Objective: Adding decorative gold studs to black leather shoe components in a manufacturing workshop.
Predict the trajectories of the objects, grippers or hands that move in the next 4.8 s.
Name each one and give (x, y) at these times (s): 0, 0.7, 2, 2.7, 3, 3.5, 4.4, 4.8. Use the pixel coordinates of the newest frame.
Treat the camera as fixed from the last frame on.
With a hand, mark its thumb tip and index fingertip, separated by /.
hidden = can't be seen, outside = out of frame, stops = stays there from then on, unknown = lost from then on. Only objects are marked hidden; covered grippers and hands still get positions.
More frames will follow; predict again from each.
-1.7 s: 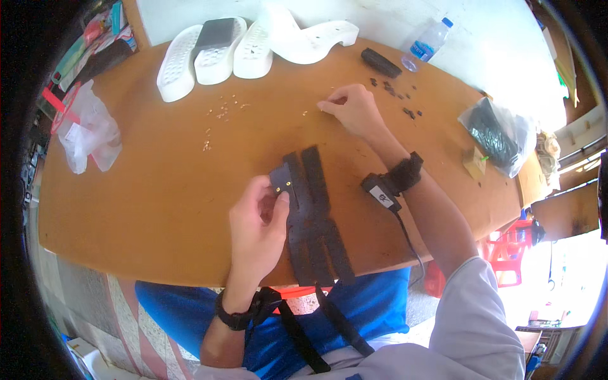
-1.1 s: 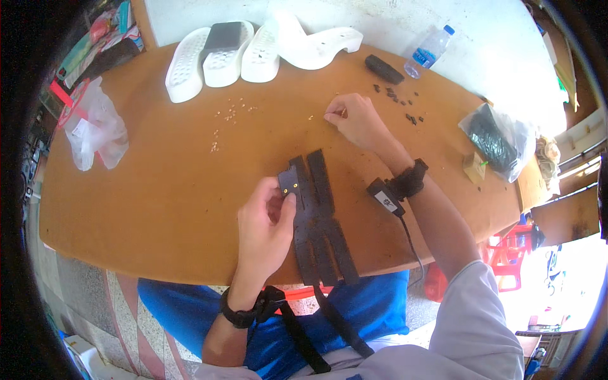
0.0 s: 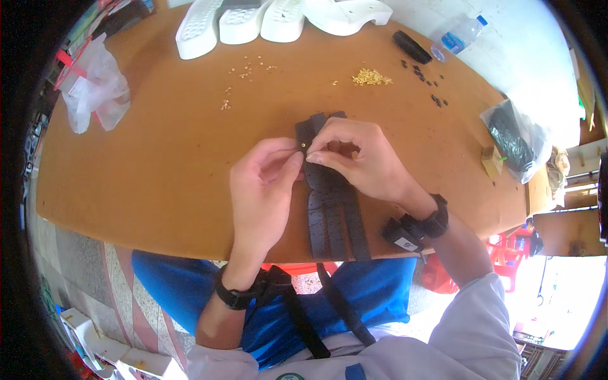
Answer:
black slotted leather shoe upper: (331, 188) (325, 191) (324, 195) (324, 196) (326, 196) (313, 190) (315, 192) (320, 191)
left hand: (298, 157)/(297, 145) (305, 163)/(299, 141) (303, 164)/(297, 145) (305, 165)/(299, 144) (304, 163)/(301, 141) (287, 159)/(280, 142) (292, 163)/(289, 145) (293, 161)/(290, 142)
right hand: (315, 157)/(316, 151) (318, 140)/(320, 139) (324, 159)/(324, 155) (322, 160)/(324, 154) (326, 160)/(326, 155) (359, 114)/(363, 108) (358, 91)/(359, 90) (344, 110)/(344, 109)

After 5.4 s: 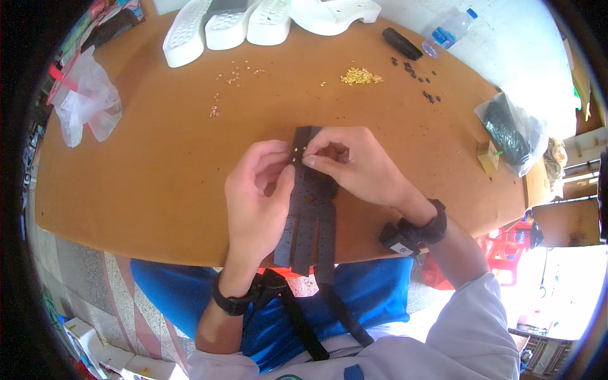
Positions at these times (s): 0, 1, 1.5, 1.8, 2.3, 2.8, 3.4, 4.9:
small gold stud: hidden hidden hidden (340, 121) (354, 112) (355, 121) (353, 126) (299, 166)
right hand: (310, 162)/(313, 156) (351, 87)/(355, 85) (351, 86)/(355, 84) (343, 123)/(343, 122) (357, 112)/(357, 115) (363, 119)/(365, 122) (359, 125)/(362, 125) (312, 168)/(312, 162)

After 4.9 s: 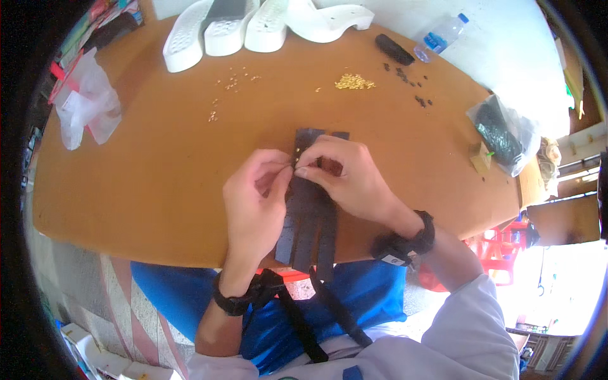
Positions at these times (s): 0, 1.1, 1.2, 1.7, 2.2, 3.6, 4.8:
small gold stud: (295, 170) hidden hidden hidden (290, 163) (290, 165) (281, 170)
small gold stud: hidden hidden hidden hidden (325, 89) (300, 165) hidden
right hand: (307, 172)/(307, 166) (325, 95)/(325, 86) (323, 94)/(323, 87) (327, 88)/(330, 87) (329, 91)/(330, 88) (310, 165)/(310, 159) (345, 102)/(347, 98)

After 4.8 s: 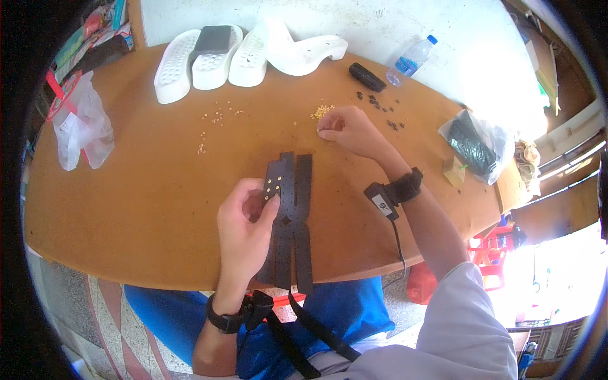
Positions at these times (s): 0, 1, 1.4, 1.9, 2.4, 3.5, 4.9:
small gold stud: (268, 189) (271, 181) (275, 178) (275, 176) hidden (277, 179) (265, 184)
small gold stud: (277, 187) (280, 181) (285, 177) hidden hidden (286, 178) hidden
small gold stud: (267, 198) (270, 190) (274, 186) (274, 185) hidden (277, 188) (265, 193)
left hand: (276, 198)/(272, 190) (272, 197)/(270, 182) (273, 200)/(270, 184) (269, 194)/(269, 183) (270, 196)/(269, 187) (277, 201)/(271, 183) (263, 206)/(256, 189)
right hand: (323, 131)/(325, 127) (328, 136)/(329, 133) (324, 136)/(326, 134) (290, 197)/(287, 190) (287, 198)/(287, 192) (320, 133)/(322, 131) (285, 201)/(286, 196)

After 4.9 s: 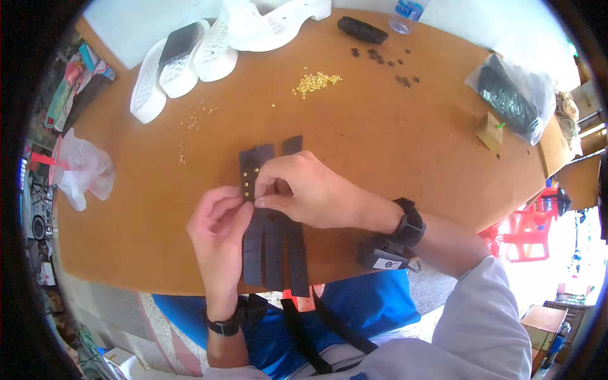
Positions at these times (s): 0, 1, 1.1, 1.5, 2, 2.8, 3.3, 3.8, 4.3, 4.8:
black slotted leather shoe upper: (273, 218) (265, 189) (269, 182) (282, 171) (279, 174) (273, 169) (277, 170) stops
small gold stud: (246, 184) (239, 149) (243, 146) (260, 137) (252, 142) (252, 130) (253, 134) (252, 133) (257, 131) (259, 131)
small gold stud: hidden (251, 147) (254, 143) (271, 136) (263, 139) (261, 128) (264, 131) (265, 130) stops
small gold stud: (247, 194) (239, 159) (244, 157) (259, 146) hidden hidden hidden hidden (256, 141) (259, 139)
small gold stud: hidden (251, 156) (254, 154) (271, 144) (264, 148) hidden hidden hidden (266, 137) (269, 138)
small gold stud: (255, 202) hidden hidden hidden (265, 155) hidden hidden hidden (266, 146) (269, 146)
small gold stud: hidden hidden hidden hidden (313, 95) (258, 160) (257, 161) (254, 153) (257, 150) (259, 150)
left hand: (247, 209)/(237, 192) (251, 169)/(249, 151) (252, 164)/(252, 148) (266, 149)/(267, 137) (259, 153)/(264, 132) (255, 133)/(259, 130) (255, 136)/(257, 139) (254, 141)/(252, 135) (259, 157)/(254, 136) (260, 158)/(256, 138)
right hand: (265, 201)/(267, 194) (307, 96)/(314, 95) (307, 96)/(314, 95) (311, 95)/(317, 94) (316, 94)/(320, 93) (267, 159)/(266, 152) (267, 159)/(267, 153) (266, 150)/(272, 143) (311, 92)/(317, 90) (317, 91)/(323, 90)

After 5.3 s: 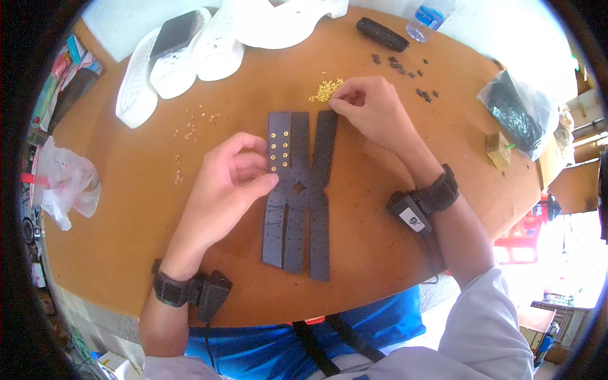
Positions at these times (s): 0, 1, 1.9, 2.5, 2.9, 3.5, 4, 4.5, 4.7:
small gold stud: (273, 146) (269, 138) (263, 145) (265, 143) (269, 138) (273, 132) (270, 136) (264, 142) (263, 142)
small gold stud: (285, 144) (282, 136) (276, 144) (278, 141) (281, 136) (285, 131) (283, 135) (276, 140) (275, 141)
small gold stud: (273, 158) (269, 149) (263, 157) (265, 154) (269, 149) (273, 143) (270, 147) (264, 153) (263, 154)
small gold stud: (285, 155) (282, 146) (277, 153) (278, 152) (281, 147) (285, 141) (282, 145) (277, 150) (276, 151)
small gold stud: (285, 164) (282, 156) (276, 163) (278, 161) (281, 156) (285, 151) (281, 155) (277, 160) (277, 160)
small gold stud: (273, 169) (269, 161) (264, 168) (266, 166) (270, 160) (273, 155) (270, 158) (266, 164) (265, 165)
small gold stud: (330, 102) (291, 145) (281, 171) (283, 170) (286, 164) hidden hidden (282, 168) (281, 168)
left hand: (277, 180)/(268, 153) (271, 172)/(266, 149) (267, 174)/(262, 152) (270, 175)/(267, 151) (272, 171)/(267, 150) (273, 164)/(266, 149) (269, 165)/(260, 146) (278, 176)/(265, 147) (279, 177)/(266, 150)
right hand: (335, 101)/(338, 98) (302, 137)/(303, 133) (295, 151)/(299, 143) (341, 95)/(349, 97) (345, 106)/(348, 104) (296, 169)/(296, 161) (293, 159)/(297, 153) (350, 95)/(355, 95) (349, 103)/(351, 102)

